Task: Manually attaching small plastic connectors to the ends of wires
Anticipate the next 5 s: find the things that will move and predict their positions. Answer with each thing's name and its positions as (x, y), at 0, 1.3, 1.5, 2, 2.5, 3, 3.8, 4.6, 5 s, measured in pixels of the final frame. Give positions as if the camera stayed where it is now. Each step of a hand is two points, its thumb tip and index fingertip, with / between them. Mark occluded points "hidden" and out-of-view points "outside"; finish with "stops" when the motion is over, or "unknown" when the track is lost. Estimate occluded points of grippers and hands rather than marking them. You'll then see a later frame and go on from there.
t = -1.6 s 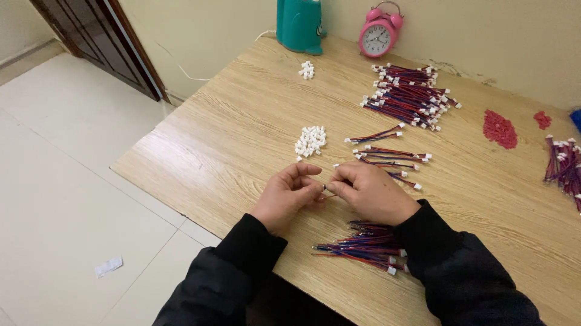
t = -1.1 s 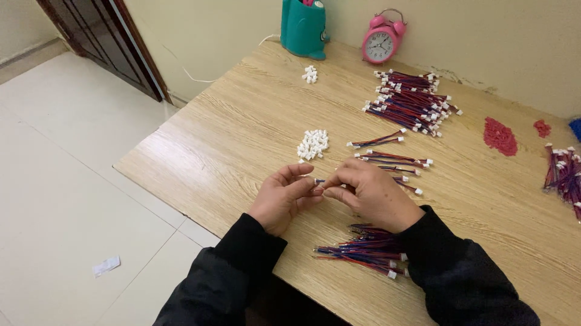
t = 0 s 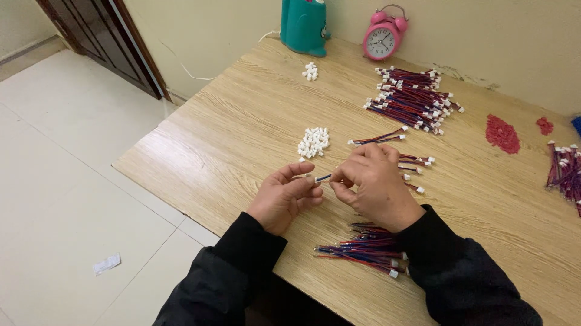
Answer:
red and blue wire pair: (330, 177) (337, 180) (363, 170) (359, 167) stops
red and blue wire pair: hidden hidden hidden (363, 192) (356, 201) (344, 167) (379, 177) (327, 195) (345, 192)
small white plastic connector: (312, 179) (321, 180) (335, 169) (391, 197) stops
left hand: (313, 181)/(313, 169) (318, 180)/(320, 174) (317, 179)/(316, 165) (276, 261)/(282, 250) (257, 312)/(269, 306) (259, 305)/(267, 296) (201, 256)/(214, 260) (243, 291)/(251, 267) (341, 198)/(345, 188)
right hand: (336, 183)/(338, 184) (329, 180)/(335, 182) (346, 174)/(348, 168) (394, 190)/(388, 183) (387, 202)/(388, 204) (358, 186)/(360, 186) (395, 185)/(394, 181) (357, 199)/(350, 186) (353, 203)/(341, 191)

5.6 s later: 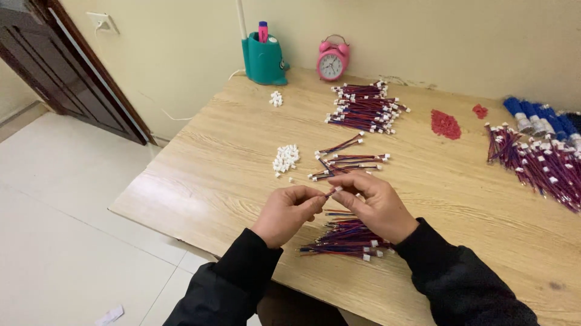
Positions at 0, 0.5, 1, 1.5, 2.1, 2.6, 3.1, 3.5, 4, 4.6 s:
red and blue wire pair: (328, 195) (315, 195) (317, 188) (311, 185) stops
left hand: (323, 200)/(325, 196) (293, 204)/(292, 203) (295, 197)/(296, 197) (306, 189)/(303, 176) (305, 188)/(306, 189) (300, 194)/(300, 195) (301, 189)/(301, 186) (302, 190)/(302, 190) (298, 187)/(298, 187) (269, 180)/(269, 176)
right hand: (335, 193)/(329, 180) (344, 185)/(344, 177) (349, 171)/(342, 162) (338, 173)/(334, 166) (341, 170)/(336, 164) (324, 176)/(318, 168) (313, 182)/(312, 186) (310, 184)/(309, 190) (310, 183)/(306, 178) (312, 181)/(310, 181)

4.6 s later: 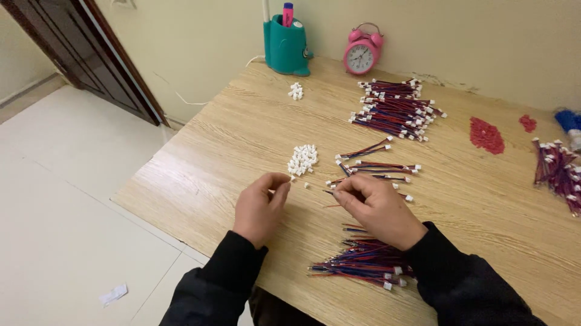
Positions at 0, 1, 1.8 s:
small white plastic connector: (291, 178) (320, 197) (324, 199)
left hand: (287, 186)/(287, 180) (317, 199)/(319, 193) (322, 197)/(321, 201)
right hand: (338, 194)/(335, 194) (335, 200)/(333, 203) (332, 200)/(334, 209)

